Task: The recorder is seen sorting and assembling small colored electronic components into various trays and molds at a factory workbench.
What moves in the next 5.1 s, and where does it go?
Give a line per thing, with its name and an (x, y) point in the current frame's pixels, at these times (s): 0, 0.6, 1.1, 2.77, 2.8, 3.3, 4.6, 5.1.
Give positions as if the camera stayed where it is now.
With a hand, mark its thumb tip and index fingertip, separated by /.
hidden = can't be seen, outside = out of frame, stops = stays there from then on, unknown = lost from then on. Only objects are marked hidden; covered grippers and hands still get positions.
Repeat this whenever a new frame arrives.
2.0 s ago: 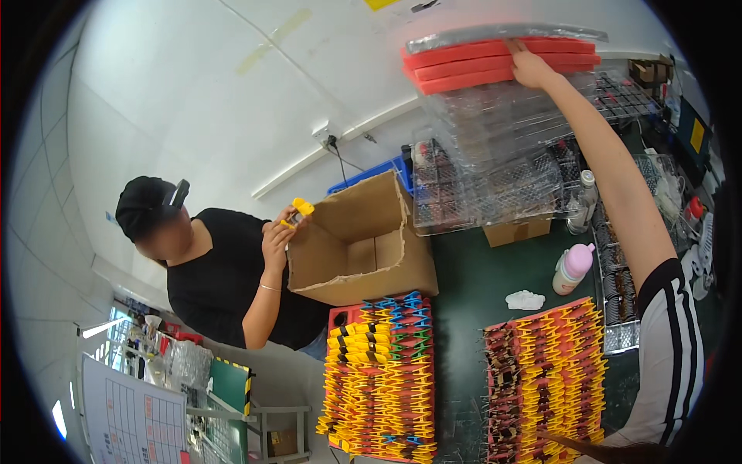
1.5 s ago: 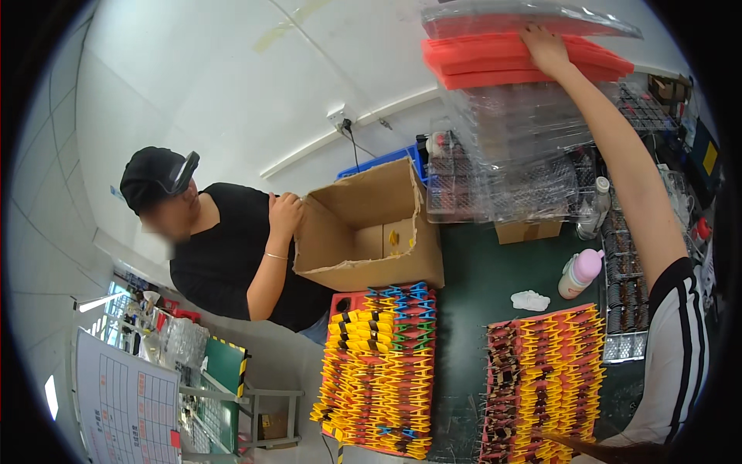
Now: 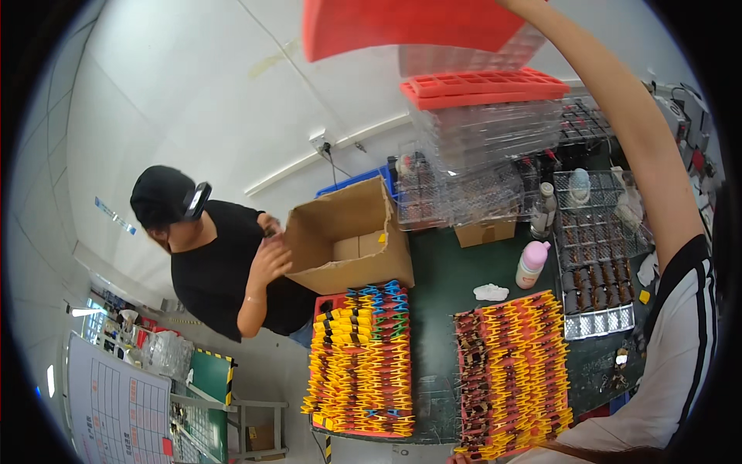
red foam compartment tray: (408, 21) (346, 68) (478, 400) (513, 372) stops
clear plastic tray: (470, 56) (487, 90) (487, 90) (487, 90) (487, 90) (487, 90) (487, 90) hidden
tortoiseshell eyeglass parts: hidden (609, 427) hidden (614, 372) (612, 372) (588, 388) (490, 308) (474, 308)
tortoiseshell eyeglass parts: hidden hidden hidden hidden hidden hidden (469, 338) (468, 315)
left hand: (443, 419)/(443, 417) (424, 443)/(431, 440) (390, 438)/(405, 418) (495, 419)/(495, 399) (495, 420)/(495, 400) (550, 417)/(562, 396) (463, 345)/(459, 337) (467, 321)/(464, 311)

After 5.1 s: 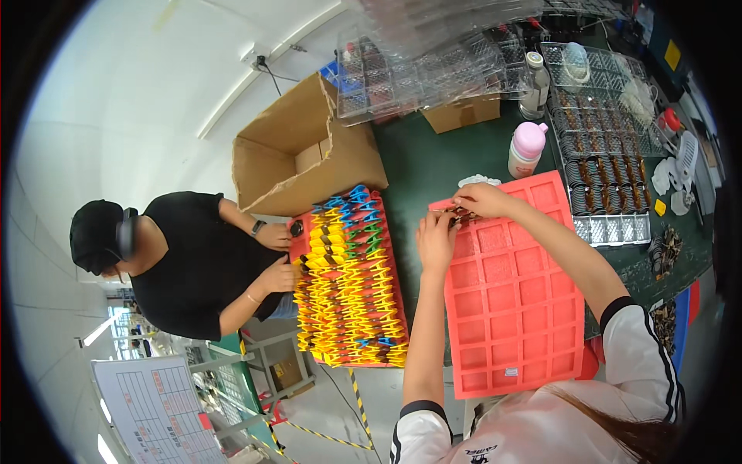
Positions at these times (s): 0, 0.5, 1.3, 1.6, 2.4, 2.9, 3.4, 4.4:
tortoiseshell eyeglass parts: (463, 212) (455, 208) (442, 220) stops
dark lens stacks with yellow and blue clips: (378, 351) (378, 351) (395, 349) (395, 349) (395, 348) (378, 350) (390, 368) (388, 371)
left hand: (457, 228)/(451, 215) (469, 320)/(464, 304) (400, 356)/(385, 331) (405, 356)/(389, 332) (406, 356)/(394, 330) (399, 353)/(402, 335) (407, 365)/(414, 349) (400, 360)/(413, 351)
right hand: (457, 203)/(457, 203) (463, 204)/(462, 191) (416, 359)/(418, 336) (417, 360)/(413, 338) (410, 363)/(405, 339) (372, 346)/(384, 315) (363, 330)/(394, 340) (373, 317)/(395, 329)

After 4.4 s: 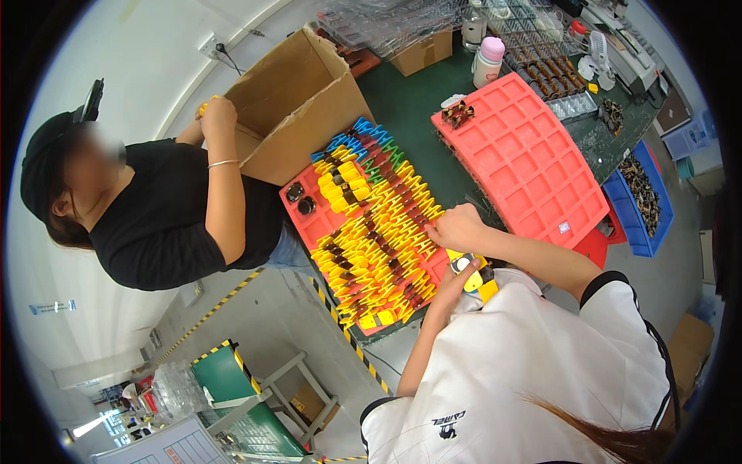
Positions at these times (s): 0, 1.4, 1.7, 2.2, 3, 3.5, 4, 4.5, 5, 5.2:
dark lens stacks with yellow and blue clips: (472, 274) (475, 271) (476, 274) (468, 272) (455, 274) (439, 268) (415, 271) (404, 279) (381, 272) (386, 271)
handful of yellow and blue clips: hidden (466, 232) (470, 238) (497, 217) (485, 237) (488, 282) (482, 275) (296, 75) hidden hidden
handful of blue and yellow clips: hidden hidden hidden hidden hidden hidden (435, 276) (430, 277) (409, 262) (413, 260)
left hand: (475, 258)/(475, 253) (483, 264)/(475, 254) (485, 266)/(475, 252) (467, 262)/(469, 255) (446, 266)/(455, 254) (428, 263)/(430, 253) (404, 265)/(411, 254) (390, 272)/(401, 253) (364, 278)/(374, 251) (365, 278)/(373, 249)
right hand: (427, 228)/(452, 235) (439, 218)/(450, 210) (452, 241)/(457, 232) (479, 196)/(473, 216) (470, 229)/(473, 233) (478, 290)/(470, 280) (473, 278)/(468, 274) (292, 69)/(299, 30) (415, 276)/(415, 254) (419, 266)/(420, 247)

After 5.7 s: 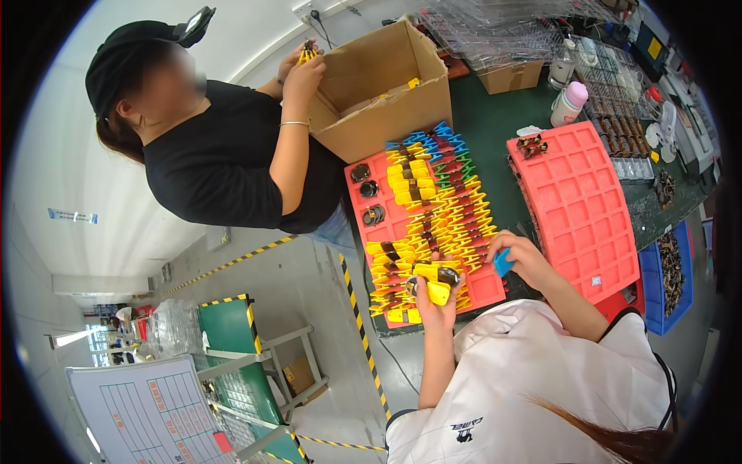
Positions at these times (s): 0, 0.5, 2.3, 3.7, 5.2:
dark lens stacks with yellow and blue clips: (435, 281) (454, 284) (458, 278) (458, 278) (380, 238)
handful of blue and yellow clips: (502, 262) (478, 268) (480, 276) (490, 307) (411, 58)
left hand: (414, 277)/(427, 257) (455, 279)/(450, 263) (445, 268)/(455, 258) (437, 271)/(447, 258) (382, 235)/(378, 235)
right hand: (498, 254)/(492, 252) (468, 284)/(457, 266) (479, 285)/(489, 278) (488, 299)/(481, 292) (407, 37)/(402, 49)

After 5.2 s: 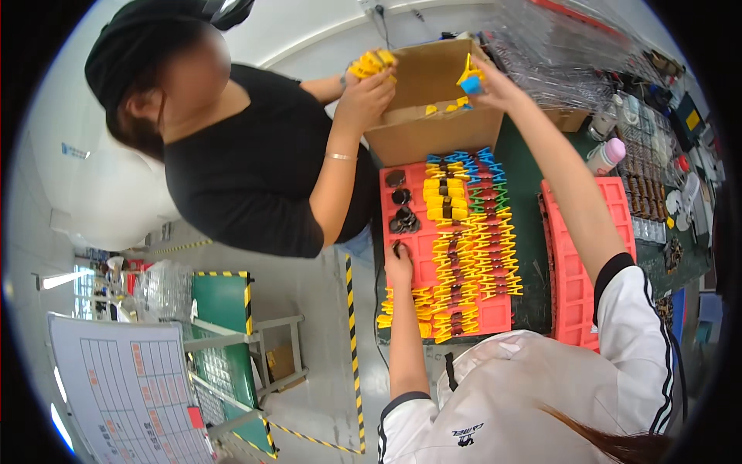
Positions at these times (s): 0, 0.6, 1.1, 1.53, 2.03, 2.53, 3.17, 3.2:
dark lens stacks with yellow clips: (456, 324) (456, 324) (460, 320) (479, 330) (486, 338) (477, 333) (458, 323) (460, 320)
handful of yellow clips: hidden hidden hidden hidden (502, 306) (504, 330) (483, 140) (477, 113)
left hand: (401, 244)/(397, 243) (453, 314)/(443, 293) (463, 328)/(459, 317) (491, 336)/(486, 324) (497, 343)/(491, 323) (489, 336)/(482, 320) (467, 312)/(467, 307) (464, 307)/(466, 304)
right hand: (471, 58)/(461, 68) (472, 335)/(463, 315) (479, 327)/(471, 309) (486, 311)/(482, 300) (493, 305)/(492, 303) (503, 339)/(500, 327) (489, 182)/(487, 152) (475, 142)/(474, 108)

